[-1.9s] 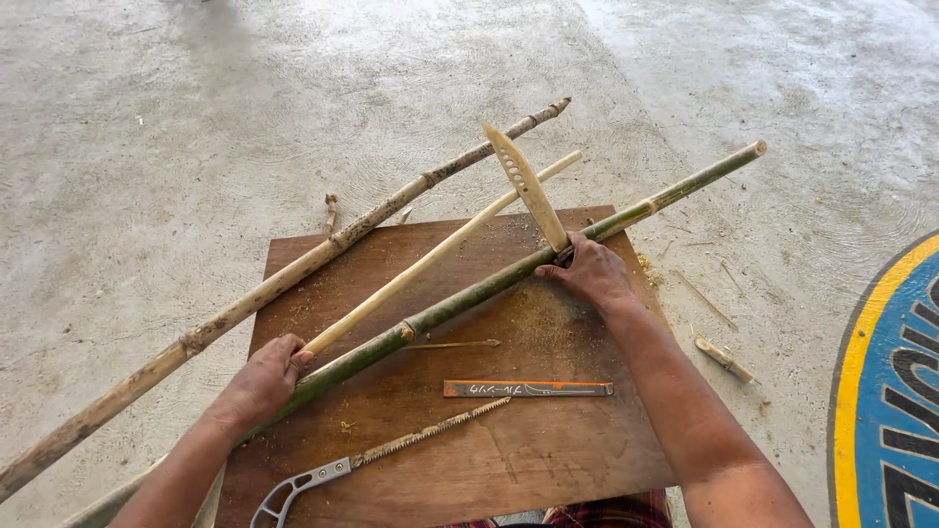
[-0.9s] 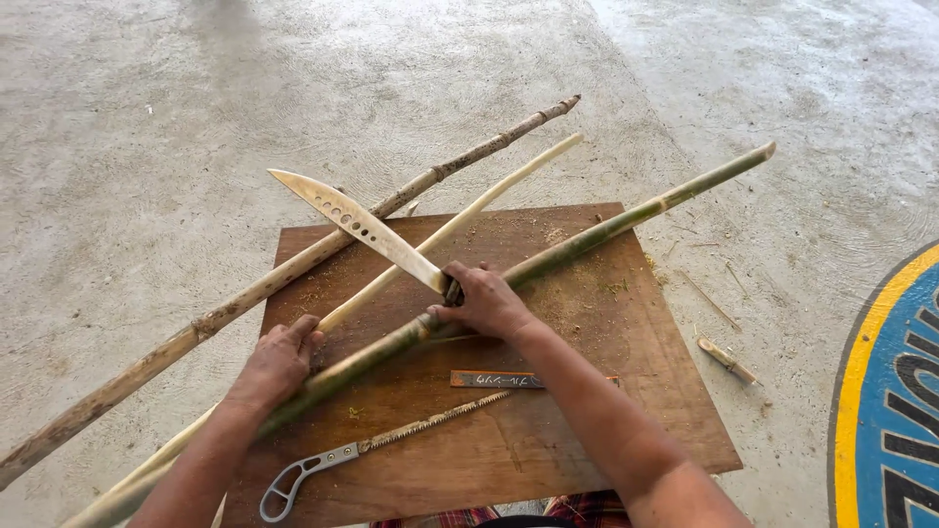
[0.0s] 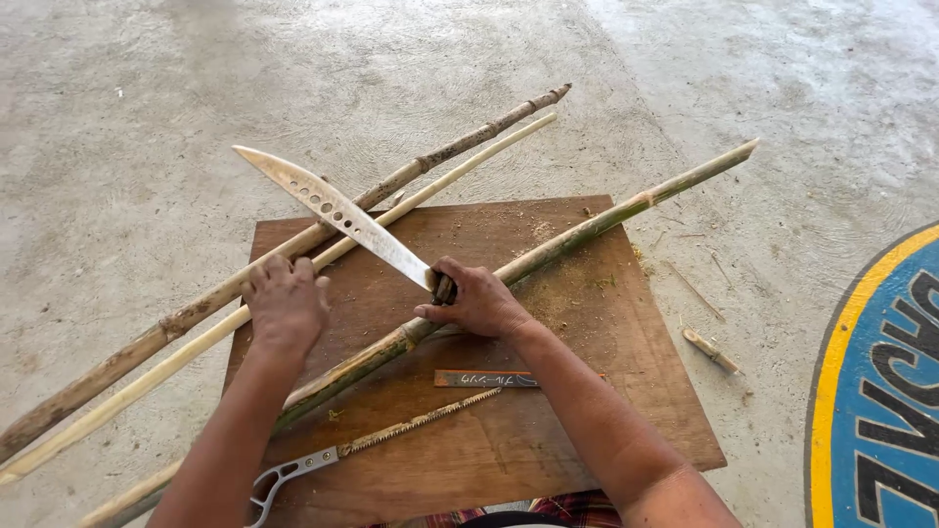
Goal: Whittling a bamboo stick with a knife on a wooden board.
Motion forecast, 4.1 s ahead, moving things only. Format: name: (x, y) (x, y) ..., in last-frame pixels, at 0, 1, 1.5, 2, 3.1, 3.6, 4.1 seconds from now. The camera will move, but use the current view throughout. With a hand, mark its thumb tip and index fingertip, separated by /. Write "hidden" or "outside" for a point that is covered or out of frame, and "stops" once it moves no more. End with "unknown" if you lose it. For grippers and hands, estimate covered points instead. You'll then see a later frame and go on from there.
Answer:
large knife with perforated blade: (359, 227) (366, 220) (360, 228) (496, 181) (524, 161) stops
green bamboo stick: (418, 329) (406, 335) (399, 340) (379, 359) (367, 362) stops
hand saw with gray handle: (362, 443) (362, 443) (362, 443) (362, 443) (468, 417) (475, 400) (419, 403)
orange and gray saw blade sleeve: (515, 378) (515, 378) (515, 378) (515, 378) (544, 378) (539, 375) (498, 371)
right hand: (417, 315)/(435, 281) (422, 309)/(439, 279) (416, 313)/(433, 283) (515, 261)/(533, 245) (527, 246)/(554, 235) stops

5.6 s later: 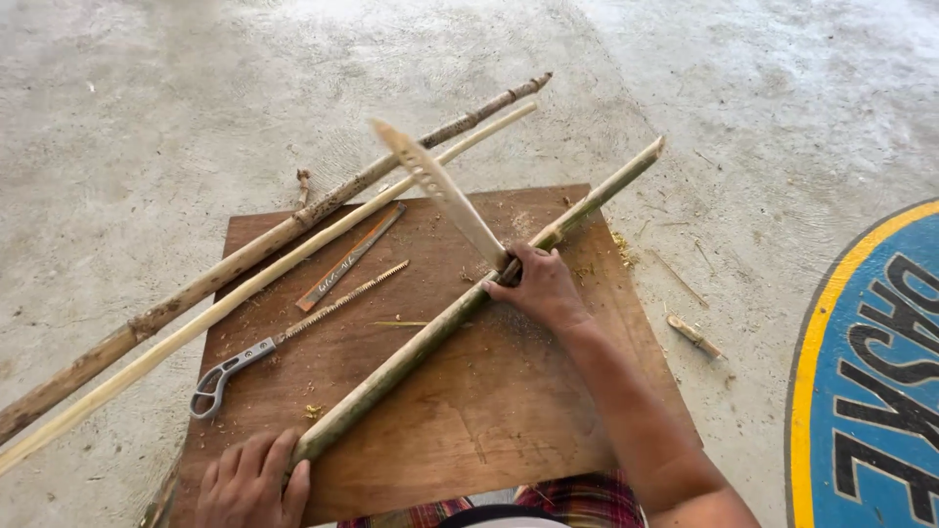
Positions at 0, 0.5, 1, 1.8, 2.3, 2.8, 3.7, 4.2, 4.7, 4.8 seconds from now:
large knife with perforated blade: (452, 202) (451, 192) (562, 218) (613, 192) (560, 266) (617, 230) (662, 212) (623, 218) (565, 267) (577, 259)
green bamboo stick: (411, 356) (408, 356) (423, 340) (467, 330) (474, 325) (470, 325) (476, 329) stops
left hand: (310, 460)/(295, 423) (471, 315)/(459, 283) (464, 316)/(453, 285) (450, 369)/(444, 328) (451, 376)/(454, 328) (439, 381)/(454, 326) (438, 380)/(452, 329) (437, 384)/(455, 330) (454, 381)/(451, 335) (454, 377)/(447, 331)
right hand: (489, 283)/(509, 263) (506, 273)/(523, 249) (600, 277)/(630, 272) (632, 250)/(656, 267) (639, 296)/(662, 298) (657, 287)/(685, 291) (682, 264)/(706, 280) (659, 262)/(681, 281) (636, 303)/(659, 305) (639, 301)/(661, 306)

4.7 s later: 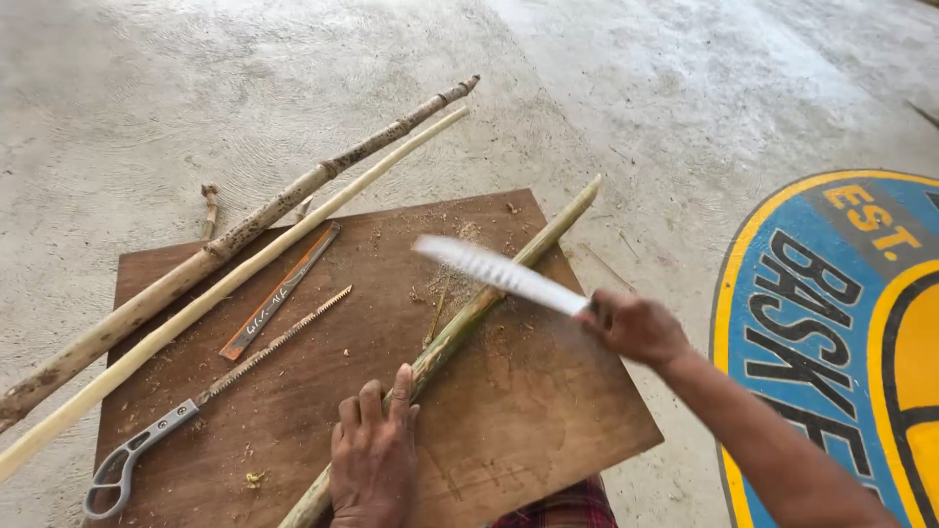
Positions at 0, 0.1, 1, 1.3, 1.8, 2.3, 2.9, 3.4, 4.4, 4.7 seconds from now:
large knife with perforated blade: (514, 277) (524, 268) (559, 207) (481, 285) (517, 237) (553, 205) (504, 254) (491, 267) (544, 215) (477, 287)
left hand: (415, 419)/(406, 369) (414, 415)/(401, 366) (412, 409)/(400, 364) (410, 406)/(400, 360) (414, 398)/(387, 373) (412, 394)/(379, 376) stops
right hand: (587, 307)/(607, 305) (589, 304)/(609, 306) (590, 257)/(612, 266) (551, 303)/(572, 299) (569, 278)/(593, 284) (580, 262)/(606, 272) (572, 289)/(594, 286) (569, 281)/(592, 284) (579, 266)/(600, 276) (536, 321)/(563, 311)

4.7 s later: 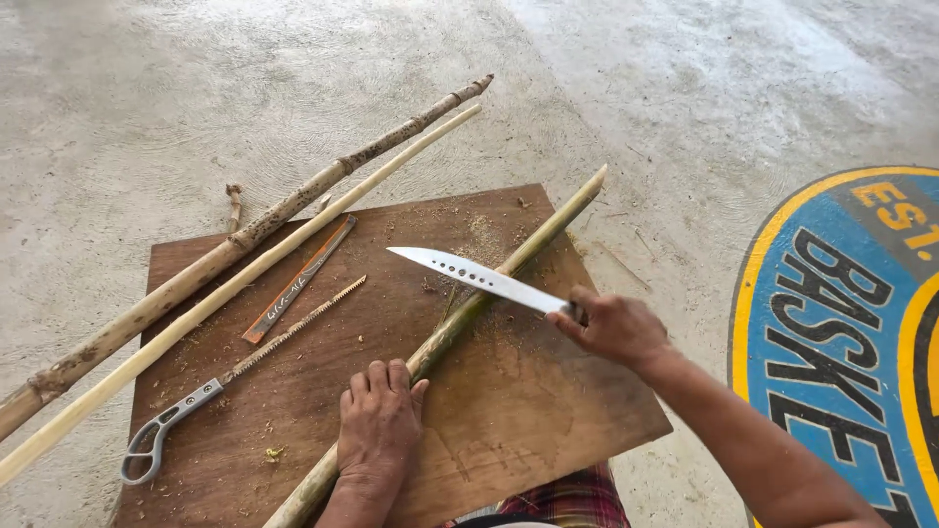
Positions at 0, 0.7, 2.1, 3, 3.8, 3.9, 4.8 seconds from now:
large knife with perforated blade: (491, 282) (590, 194) (550, 192) (587, 193) (488, 262) (547, 212) (569, 196)
right hand: (548, 316)/(576, 308) (607, 250)/(626, 262) (598, 235)/(621, 249) (602, 236)/(627, 249) (559, 297)/(580, 300) (588, 261)/(608, 268) (592, 259)/(614, 271)

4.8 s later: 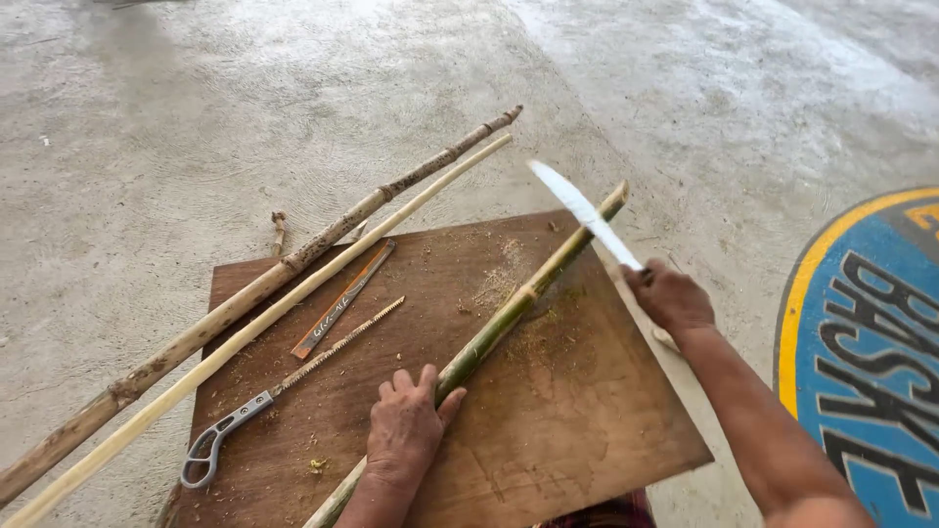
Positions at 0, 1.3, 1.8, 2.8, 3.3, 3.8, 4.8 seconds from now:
large knife with perforated blade: (593, 220) (492, 283) (537, 244) (596, 201) (594, 212) (533, 257) (630, 194)
right hand: (616, 282)/(639, 294) (560, 308)/(580, 302) (590, 281)/(605, 273) (615, 242)/(634, 252) (627, 253)/(650, 265) (604, 281)/(627, 280) (650, 225)/(674, 239)

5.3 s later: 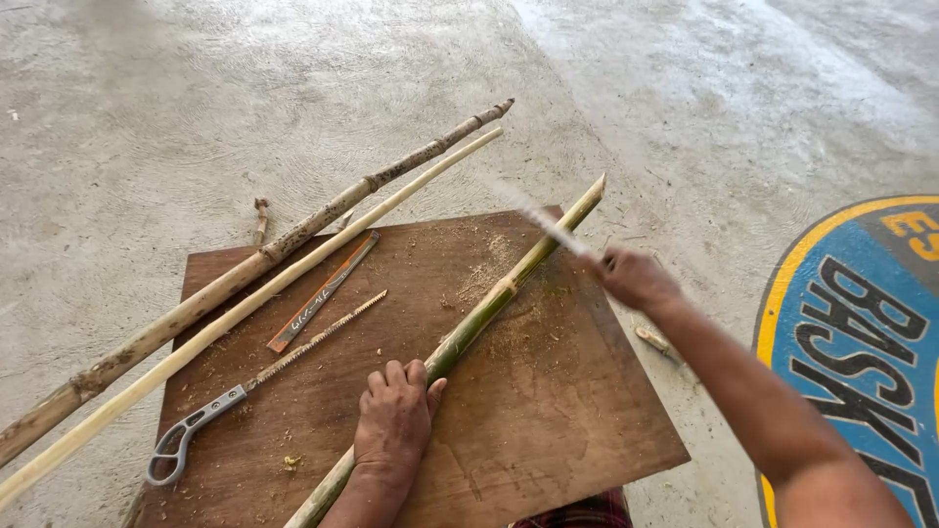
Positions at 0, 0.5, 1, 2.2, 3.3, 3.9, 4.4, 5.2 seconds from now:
large knife with perforated blade: (550, 227) (532, 247) (582, 196) (587, 214) (616, 193) (484, 297) (502, 277) (574, 181)
left hand: (445, 383)/(410, 378) (447, 385)/(410, 379) (444, 385)/(409, 382) (446, 385)/(413, 378) (448, 385)/(414, 384) (443, 385)/(407, 377) (444, 380)/(409, 377) (436, 365)/(410, 367)
right hand: (591, 260)/(610, 278) (592, 267)/(613, 271) (608, 242)/(625, 259) (611, 240)/(631, 259) (638, 224)/(662, 244) (559, 310)/(577, 304) (582, 285)/(599, 285) (592, 214)/(617, 233)

